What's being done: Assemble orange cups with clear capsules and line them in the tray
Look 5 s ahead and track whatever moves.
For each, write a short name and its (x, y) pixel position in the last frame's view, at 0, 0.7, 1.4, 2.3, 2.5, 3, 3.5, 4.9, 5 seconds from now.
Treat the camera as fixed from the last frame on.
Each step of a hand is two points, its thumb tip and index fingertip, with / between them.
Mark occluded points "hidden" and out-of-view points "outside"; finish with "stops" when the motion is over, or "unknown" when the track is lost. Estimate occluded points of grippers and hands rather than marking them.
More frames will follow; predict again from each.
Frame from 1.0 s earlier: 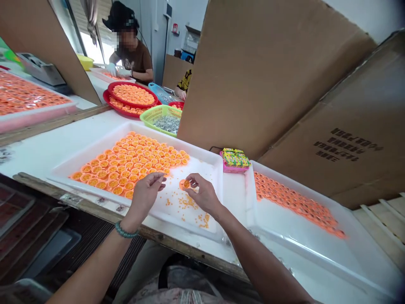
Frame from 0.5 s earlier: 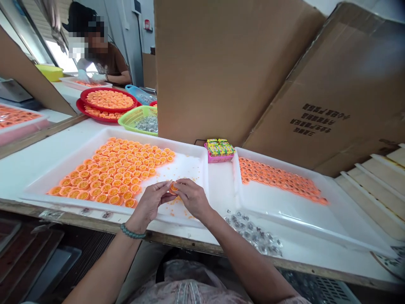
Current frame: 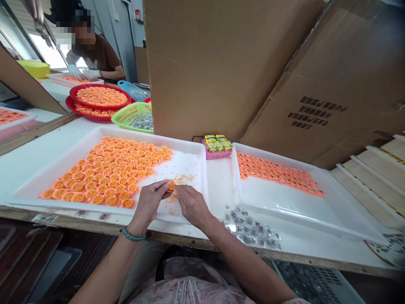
orange cup: (171, 186) (173, 187) (187, 191) (186, 194) stops
clear capsule: hidden hidden hidden hidden hidden hidden (219, 218) (189, 192) (189, 192)
left hand: (172, 182)/(172, 180) (173, 183)/(174, 185) (191, 186)/(185, 187) (192, 187)/(188, 189) (191, 187)/(188, 188) (192, 187)/(188, 189) (190, 187)/(188, 189) (191, 189)/(195, 188) (190, 188)/(195, 189)
right hand: (177, 196)/(171, 187) (183, 194)/(177, 184) (223, 200)/(219, 202) (216, 215)/(211, 210) (223, 212)/(219, 208) (215, 223)/(217, 217) (219, 217)/(218, 220) (191, 192)/(188, 190) (191, 192)/(189, 192)

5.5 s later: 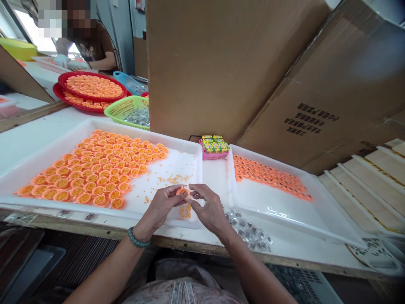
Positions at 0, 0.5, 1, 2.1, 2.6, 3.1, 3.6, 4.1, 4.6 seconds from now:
orange cup: (183, 193) (183, 193) (182, 192) (178, 199) (204, 192) (226, 186) (245, 181) stops
orange cup: hidden hidden hidden hidden hidden hidden (164, 152) (165, 165) (167, 186)
left hand: (188, 193)/(189, 188) (189, 195)/(190, 188) (189, 193)/(188, 189) (195, 202)/(185, 182) (193, 194)/(187, 187) (166, 182)/(166, 179) (129, 178)/(131, 177) (134, 178)/(137, 176) (160, 185)/(162, 180)
right hand: (188, 198)/(186, 186) (186, 201)/(182, 191) (188, 200)/(184, 188) (186, 199)/(183, 197) unknown

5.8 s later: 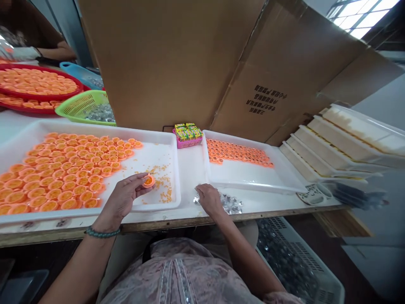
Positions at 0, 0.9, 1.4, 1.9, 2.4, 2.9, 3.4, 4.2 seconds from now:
clear capsule: hidden (192, 195) (193, 200) (180, 181) (148, 176) (146, 176) (144, 176) hidden
right hand: (199, 189)/(196, 192) (194, 198)/(194, 193) (194, 204)/(192, 199) (182, 183)/(177, 180) (153, 176)/(150, 176) (148, 184)/(145, 172) (149, 181)/(146, 174) (149, 184)/(143, 172)

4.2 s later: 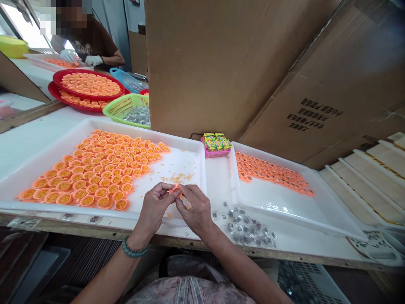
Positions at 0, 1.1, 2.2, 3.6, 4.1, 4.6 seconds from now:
orange cup: (176, 189) (176, 188) (175, 190) (262, 181) hidden hidden
left hand: (180, 192)/(174, 189) (179, 192)/(178, 181) (180, 191)/(179, 185) (188, 194)/(184, 188) (179, 186)/(177, 182) (106, 175)/(107, 172)
right hand: (180, 198)/(176, 185) (182, 197)/(179, 184) (181, 198)/(178, 184) (266, 173)/(266, 175) (254, 175)/(253, 175) (160, 180)/(159, 184)

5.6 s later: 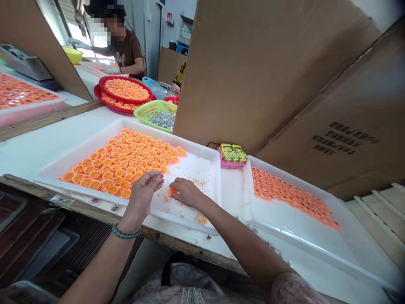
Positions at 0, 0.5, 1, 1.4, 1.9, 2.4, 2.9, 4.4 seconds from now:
orange cup: (173, 192) (192, 191) (199, 194) (203, 197) (202, 200) (203, 200) (207, 198) (207, 199)
clear capsule: hidden hidden hidden hidden hidden hidden (240, 224) (209, 197)
left hand: (162, 176)/(161, 173) (191, 193)/(191, 184) (200, 191)/(199, 189) (205, 192)/(205, 192) (208, 196)/(202, 194) (209, 195)/(203, 194) (205, 192)/(208, 191) (215, 202)/(214, 195)
right hand: (171, 196)/(170, 188) (194, 197)/(192, 182) (194, 196)/(196, 192) (238, 198)/(233, 194) (212, 243)/(218, 235) (206, 236)/(213, 230) (234, 224)/(233, 220) (210, 208)/(210, 198)

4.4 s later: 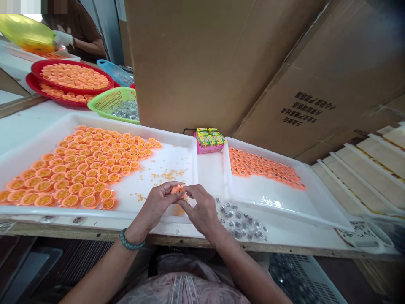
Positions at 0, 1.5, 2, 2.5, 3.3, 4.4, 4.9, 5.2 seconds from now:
orange cup: (178, 190) (264, 172) hidden hidden hidden hidden hidden hidden
orange cup: (109, 203) (109, 203) (109, 203) (130, 194) (159, 182) (178, 190) stops
left hand: (185, 192)/(186, 185) (191, 195)/(184, 184) (190, 197)/(187, 189) (108, 193)/(116, 190) (139, 175)/(141, 172) (181, 186)/(181, 185) stops
right hand: (183, 199)/(182, 189) (261, 165)/(257, 170) unknown

